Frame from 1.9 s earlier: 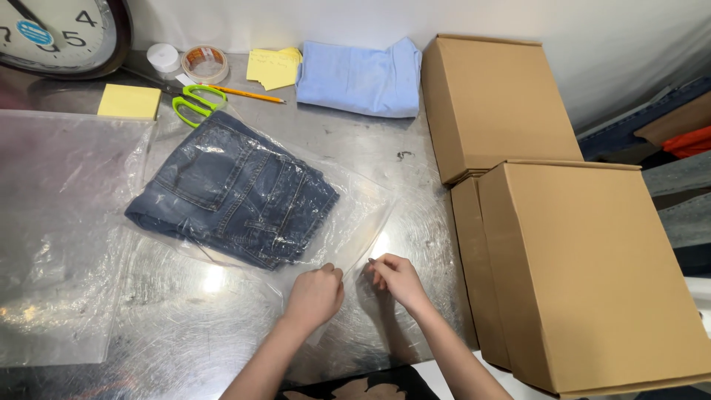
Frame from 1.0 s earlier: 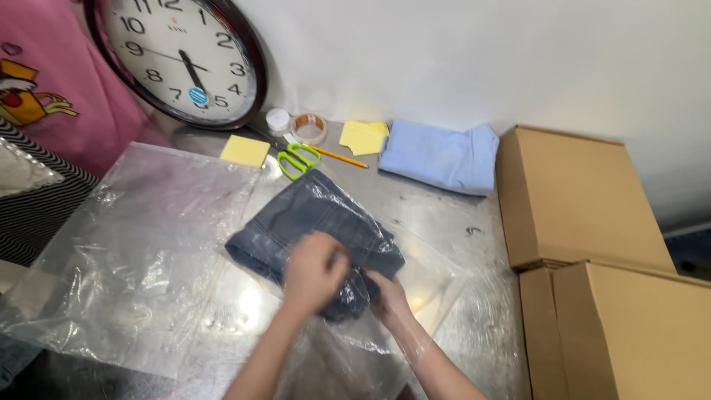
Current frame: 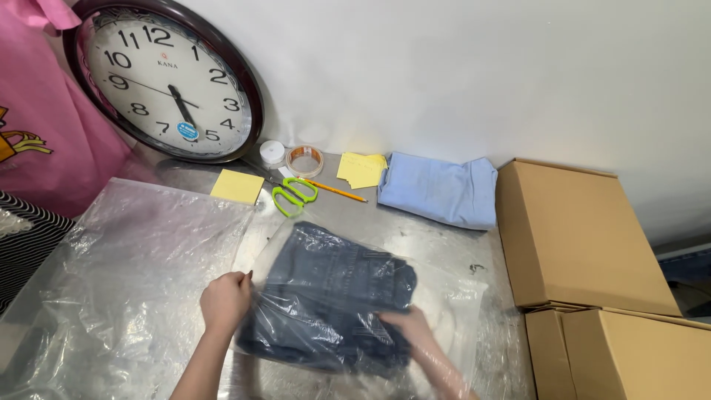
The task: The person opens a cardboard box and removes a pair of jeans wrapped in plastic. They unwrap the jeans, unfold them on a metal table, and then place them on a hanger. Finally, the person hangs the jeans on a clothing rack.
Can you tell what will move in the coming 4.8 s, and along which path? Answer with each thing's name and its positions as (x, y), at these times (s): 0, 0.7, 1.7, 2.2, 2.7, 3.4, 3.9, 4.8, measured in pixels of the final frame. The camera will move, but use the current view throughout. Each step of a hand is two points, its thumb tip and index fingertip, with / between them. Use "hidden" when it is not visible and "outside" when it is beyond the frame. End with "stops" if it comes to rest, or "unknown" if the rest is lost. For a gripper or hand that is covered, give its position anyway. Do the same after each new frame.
blue denim jeans: (331, 298) (379, 334) (437, 341) (450, 333) (448, 343) (394, 319) stops
clear plastic bag: (355, 311) (367, 341) (373, 334) (339, 339) (317, 351) (176, 393) (188, 387) (102, 345)
left hand: (247, 276)/(244, 297) (254, 349)/(245, 372) (299, 257)/(297, 274) (236, 265)/(238, 289) (204, 323)/(215, 341) outside outside outside
right hand: (376, 317)/(376, 306) (429, 345)/(430, 330) (474, 337)/(477, 332) (497, 341)/(499, 336) (495, 328)/(495, 319) (454, 267)/(487, 237) (305, 308)/(326, 306) (172, 204)/(192, 166)

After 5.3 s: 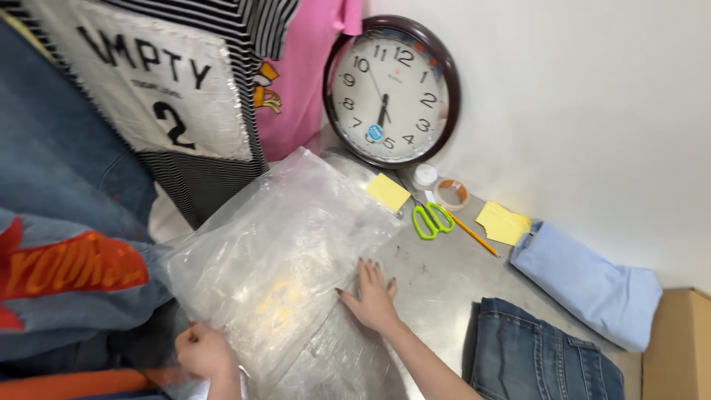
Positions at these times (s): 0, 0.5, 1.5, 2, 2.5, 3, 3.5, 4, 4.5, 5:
blue denim jeans: (539, 358) (539, 358) (571, 392) (565, 392) outside (482, 362) (477, 361) (393, 320) (331, 307) (329, 310)
clear plastic bag: (278, 267) (289, 196) stops
left hand: (195, 328)/(204, 328) (284, 313)/(258, 302) outside/(515, 385) outside/(515, 384) outside/(536, 367) (403, 346)/(379, 333) (391, 327)/(377, 322) (314, 262)/(304, 252) (284, 272)/(249, 245) (318, 294)/(295, 267)
right hand: (337, 289)/(360, 256) (391, 306)/(400, 278) outside outside (580, 384)/(581, 368) outside/(543, 388) outside/(515, 375) (464, 373)/(472, 344) (476, 371)/(502, 368) (460, 365)/(460, 358)

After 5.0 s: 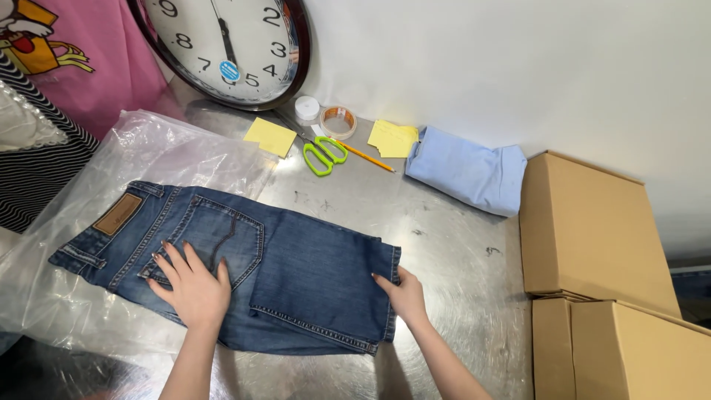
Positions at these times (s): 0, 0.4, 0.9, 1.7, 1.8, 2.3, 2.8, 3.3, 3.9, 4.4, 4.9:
blue denim jeans: (250, 272) (282, 276) (339, 285) (333, 285) (329, 284) (311, 287) (311, 287) (311, 287) (311, 287) (324, 287) (321, 288)
left hand: (220, 262)/(183, 245) (218, 257)/(183, 241) (222, 259)/(186, 243) (198, 246)/(173, 224) (200, 246)/(175, 224) (259, 241)/(225, 219) (289, 247)/(263, 224) (289, 246)/(264, 225) (265, 244)/(253, 221) (204, 209)/(211, 193) (191, 197)/(198, 180)
right hand: (375, 275)/(376, 269) (457, 268)/(464, 261) (638, 302)/(669, 303) (233, 286)/(232, 251) (278, 276)/(282, 242) (384, 272)/(398, 247) (477, 299)/(495, 287) (500, 306)/(524, 287) (451, 284)/(462, 257) (416, 264)/(426, 252) (416, 265)/(432, 255)

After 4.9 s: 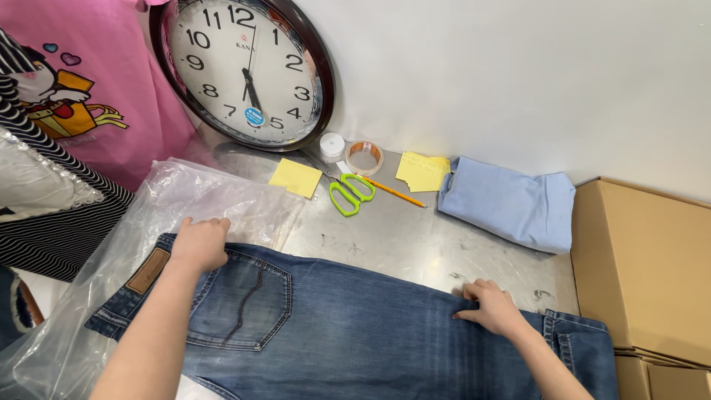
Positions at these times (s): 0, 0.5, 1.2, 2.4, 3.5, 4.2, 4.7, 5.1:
blue denim jeans: (350, 331) (350, 329) (355, 272) (313, 335) (324, 382) outside (354, 376) (324, 349)
left hand: (215, 251)/(222, 232) (197, 254)/(203, 246) (193, 185)/(196, 187) outside (248, 380)/(204, 364) outside outside outside
right hand: (455, 317)/(472, 306) (461, 316)/(482, 315) (470, 237)/(475, 235) outside outside outside outside (538, 384)/(538, 366)

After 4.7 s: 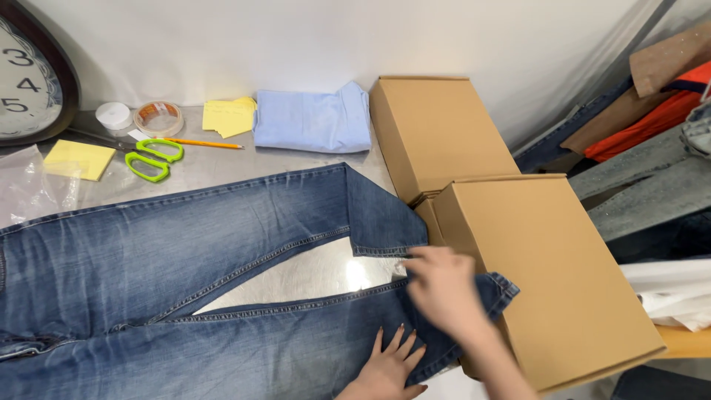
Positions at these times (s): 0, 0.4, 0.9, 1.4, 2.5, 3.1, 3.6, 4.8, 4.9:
blue denim jeans: (167, 306) (163, 308) (164, 312) (175, 315) (175, 315) (175, 315) (175, 315) (114, 314) (107, 315)
left hand: (424, 389)/(424, 348) (311, 317)/(314, 297) (67, 335)/(30, 327) (27, 362)/outside (20, 366)/outside outside outside outside outside
right hand: (419, 283)/(403, 264) (366, 250)/(365, 237) (437, 130)/(436, 125) (204, 231)/(195, 199) (293, 205)/(321, 190) (229, 371)/(211, 335) (272, 374)/(257, 340) outside outside

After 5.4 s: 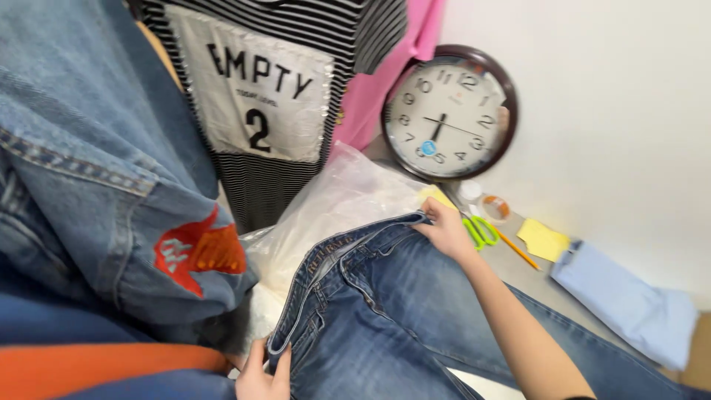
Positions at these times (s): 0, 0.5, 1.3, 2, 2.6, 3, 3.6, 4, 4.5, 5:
blue denim jeans: (422, 333) outside outside outside hidden hidden hidden hidden hidden hidden
left hand: (289, 347)/(275, 340) outside outside unknown
right hand: (410, 223)/(424, 220) (587, 345)/(613, 349) outside unknown

